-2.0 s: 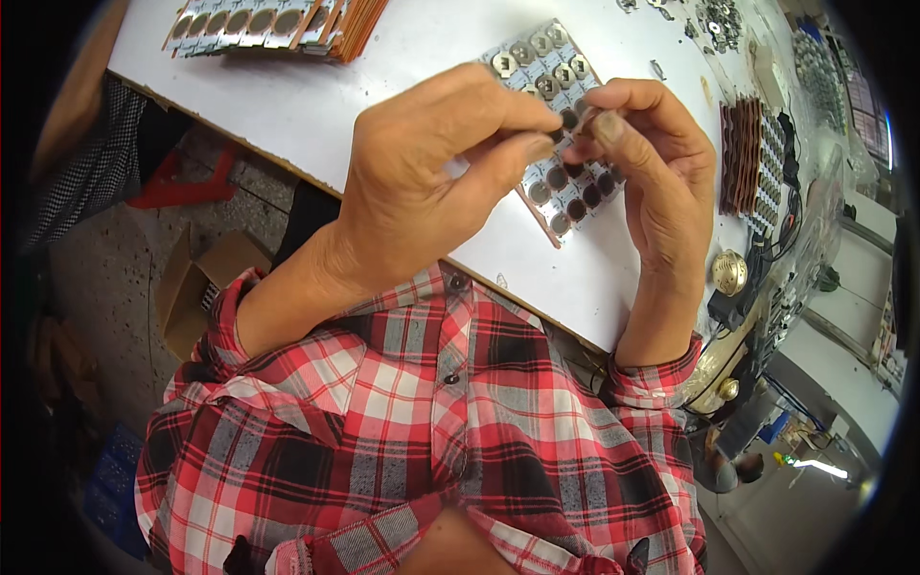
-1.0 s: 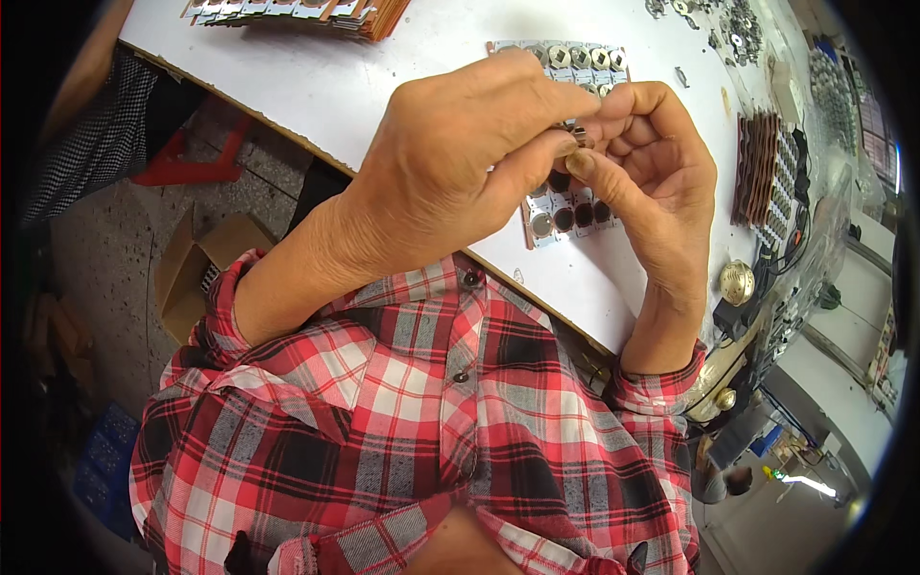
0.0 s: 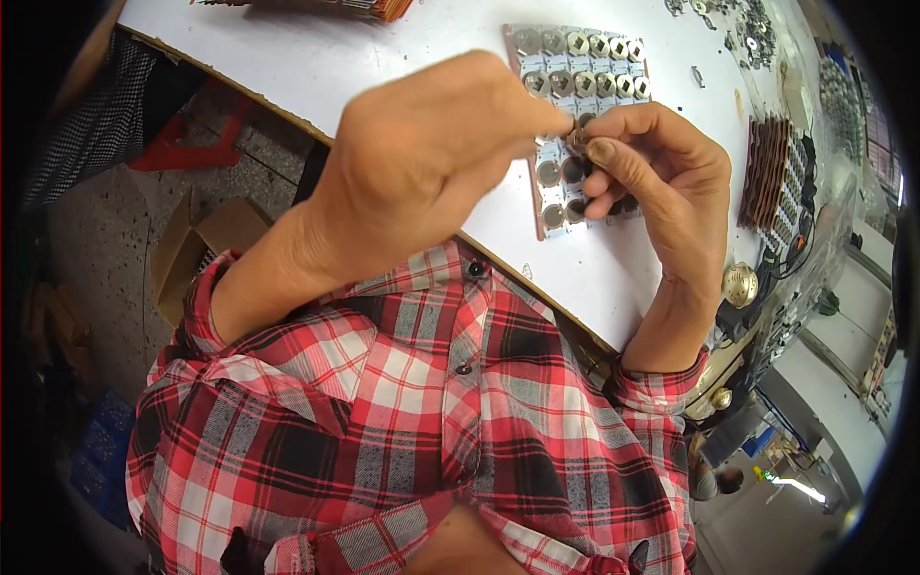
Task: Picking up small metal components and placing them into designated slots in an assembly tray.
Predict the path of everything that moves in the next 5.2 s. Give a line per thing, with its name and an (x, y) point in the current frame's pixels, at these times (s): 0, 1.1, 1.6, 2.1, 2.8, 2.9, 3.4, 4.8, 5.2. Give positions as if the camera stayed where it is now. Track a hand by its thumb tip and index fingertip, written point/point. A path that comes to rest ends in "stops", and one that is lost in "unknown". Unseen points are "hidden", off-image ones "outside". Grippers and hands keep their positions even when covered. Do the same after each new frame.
small round metal clip: (578, 141) (567, 124) (567, 121) hidden hidden hidden hidden hidden (563, 119)
small round metal clip: hidden hidden hidden (562, 119) (587, 116) (588, 116) (600, 111) (583, 120) (590, 115)
left hand: (512, 138)/(554, 122) (528, 200)/(545, 190) (530, 196)/(541, 190) (544, 134)/(571, 98) (569, 106)/(581, 85) (568, 106)/(579, 87) (576, 122)/(585, 96) (518, 227)/(567, 111) (522, 222)/(566, 108)
right hand: (598, 141)/(590, 126) (593, 127)/(581, 103) (583, 124)/(584, 86) (639, 126)/(639, 103) (611, 136)/(609, 106) (614, 136)/(610, 104) (621, 124)/(606, 101) (603, 132)/(600, 119) (696, 87)/(697, 74)

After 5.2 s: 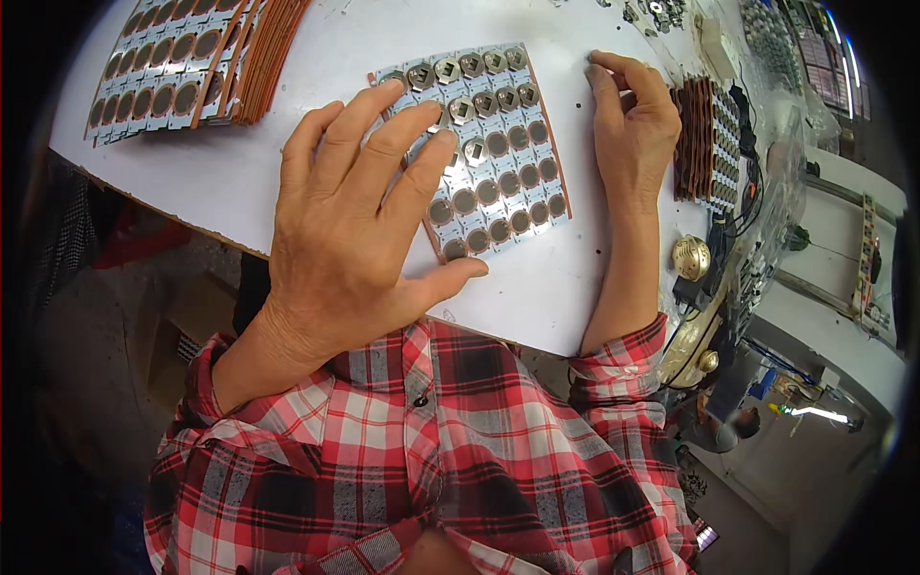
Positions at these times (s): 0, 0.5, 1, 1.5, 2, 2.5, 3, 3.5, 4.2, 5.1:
light blue assembly tray with round slots: (482, 149) (482, 148) (485, 146) (484, 144) (484, 143) (485, 143) (479, 157) (488, 144) (457, 144) (447, 150)
small round metal clip: hidden (523, 122) (518, 134) (512, 136) (506, 138) (489, 141) (489, 151) (493, 140) (467, 154) (467, 154)
bunch of small metal clips: hidden hidden hidden hidden hidden hidden hidden hidden outside (595, 114)
right hand: (599, 72)/(598, 58) (557, 114)/(538, 89) (540, 129)/(532, 103) (568, 130)/(556, 99) (533, 128)/(535, 104) (509, 143)/(509, 128) (506, 157)/(502, 142) (515, 151)/(511, 131) outside (606, 91)/(613, 89)

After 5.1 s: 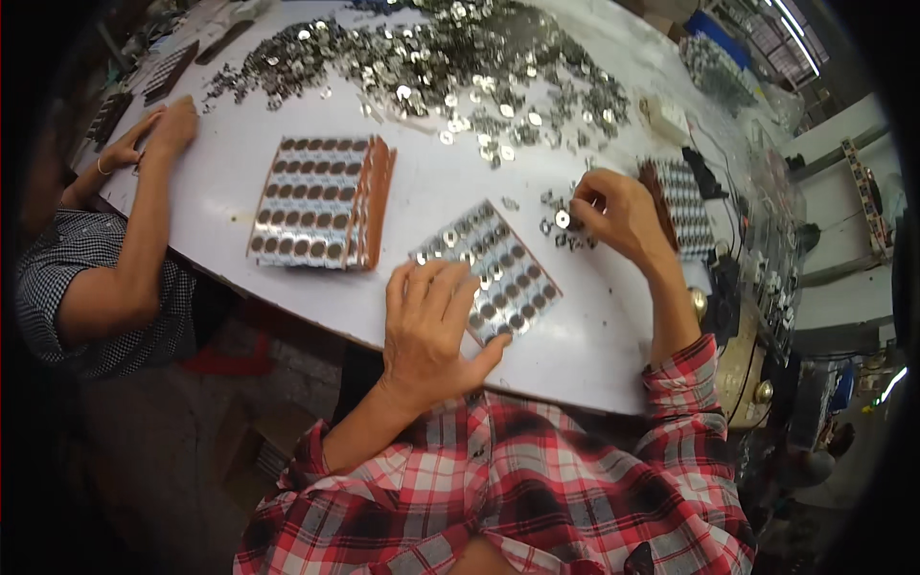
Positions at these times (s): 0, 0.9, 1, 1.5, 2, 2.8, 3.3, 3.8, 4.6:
small round metal clip: hidden hidden hidden (545, 265) (513, 271) (513, 263) (506, 267) stops
left hand: (494, 334)/(474, 281) (481, 323)/(462, 285) (480, 323)/(463, 285) (480, 324)/(466, 285) (502, 348)/(482, 278) (504, 350)/(483, 277) (504, 349)/(488, 276) (502, 350)/(491, 277) (492, 345)/(482, 276)
right hand: (580, 203)/(585, 198) (585, 263)/(582, 256) (585, 258)/(580, 255) (556, 266)/(552, 251) (525, 266)/(521, 253) (527, 261)/(524, 249) (525, 264)/(519, 253) (523, 268)/(516, 257) (577, 239)/(575, 225)

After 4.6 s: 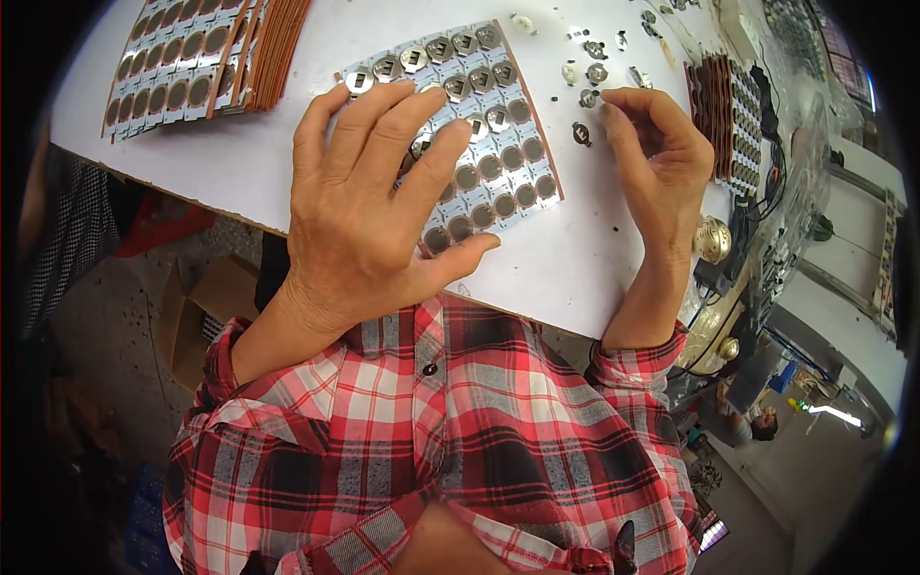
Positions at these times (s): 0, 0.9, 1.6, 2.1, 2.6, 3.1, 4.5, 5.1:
small round metal clip: (581, 134) (553, 122) (526, 121) (523, 122) (521, 91) stops
small round metal clip: hidden hidden hidden hidden (576, 121) (582, 116) (453, 187) (446, 183)
left hand: (458, 231)/(460, 132) (466, 237)/(464, 137) (468, 244)/(470, 142) (469, 244)/(467, 141) (465, 219)/(455, 120) (465, 219)/(460, 114) (457, 213)/(435, 87) (468, 212)/(449, 90)
right hand: (608, 112)/(609, 94) (565, 121)/(549, 81) (541, 121)/(547, 84) (541, 120)/(544, 79) (618, 117)/(621, 101) (589, 120)/(578, 89) (480, 177)/(473, 170) (480, 170)/(470, 164)

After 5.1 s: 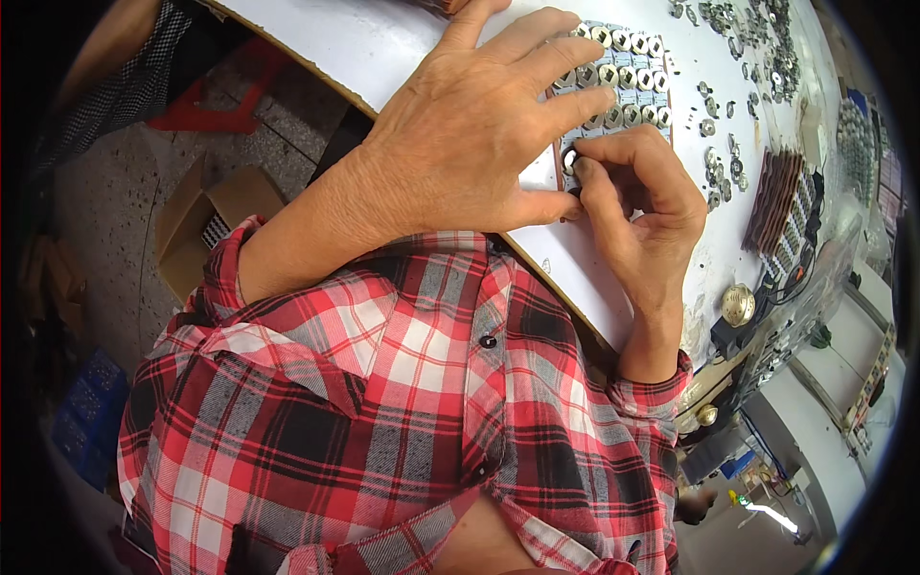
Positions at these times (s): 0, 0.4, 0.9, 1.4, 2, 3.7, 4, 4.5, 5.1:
small round metal clip: hidden (690, 120) (631, 152) (591, 155) stops
small round metal clip: hidden hidden hidden hidden hidden hidden (640, 161) (616, 159) (615, 169)
left hand: (583, 194)/(613, 85) (535, 182)/(615, 107) (563, 173)/(594, 77) (571, 186)/(599, 83) (543, 181)/(600, 104) (546, 168)/(590, 96) (545, 174)/(600, 96) (577, 183)/(605, 86) (579, 144)/(609, 86)
right hand: (593, 165)/(588, 155) (687, 135)/(690, 112) (643, 154)/(638, 137) (604, 164)/(603, 148) (646, 136)/(644, 119) (683, 88)/(675, 69) (652, 154)/(650, 131) (626, 156)/(625, 139) (622, 173)/(627, 158)

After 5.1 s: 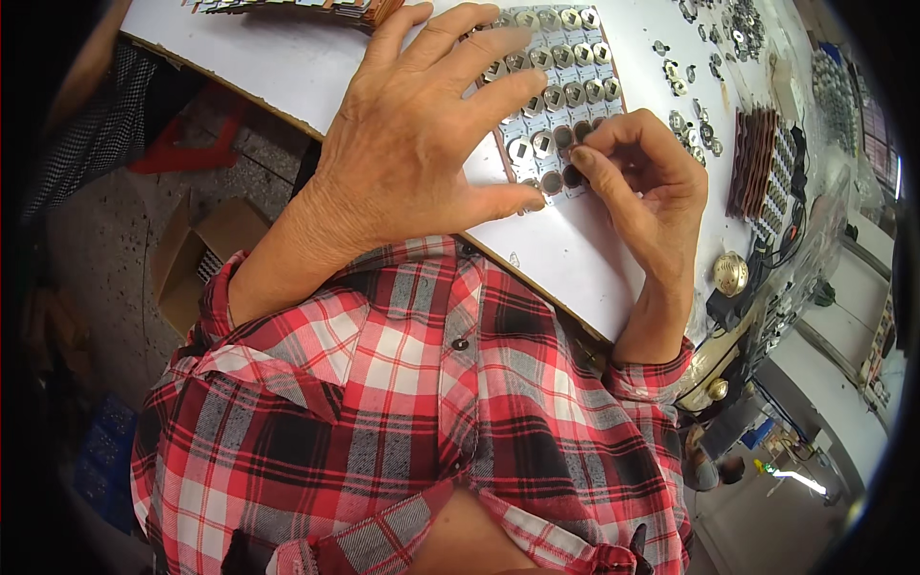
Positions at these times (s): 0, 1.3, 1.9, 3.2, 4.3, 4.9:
small round metal clip: (575, 152) (566, 142) (562, 137) stops
small round metal clip: hidden hidden hidden (659, 141) (583, 138) (582, 134)
left hand: (535, 133)/(546, 70) (554, 129)/(593, 61) (527, 144)/(572, 65) (499, 190)/(549, 97) (513, 195)/(562, 103) (516, 196)/(568, 109)
right hand: (583, 155)/(587, 139) (574, 148)/(578, 125) (574, 146)/(573, 127) (671, 139)/(672, 122) (593, 141)/(590, 124) (595, 136)/(594, 125)

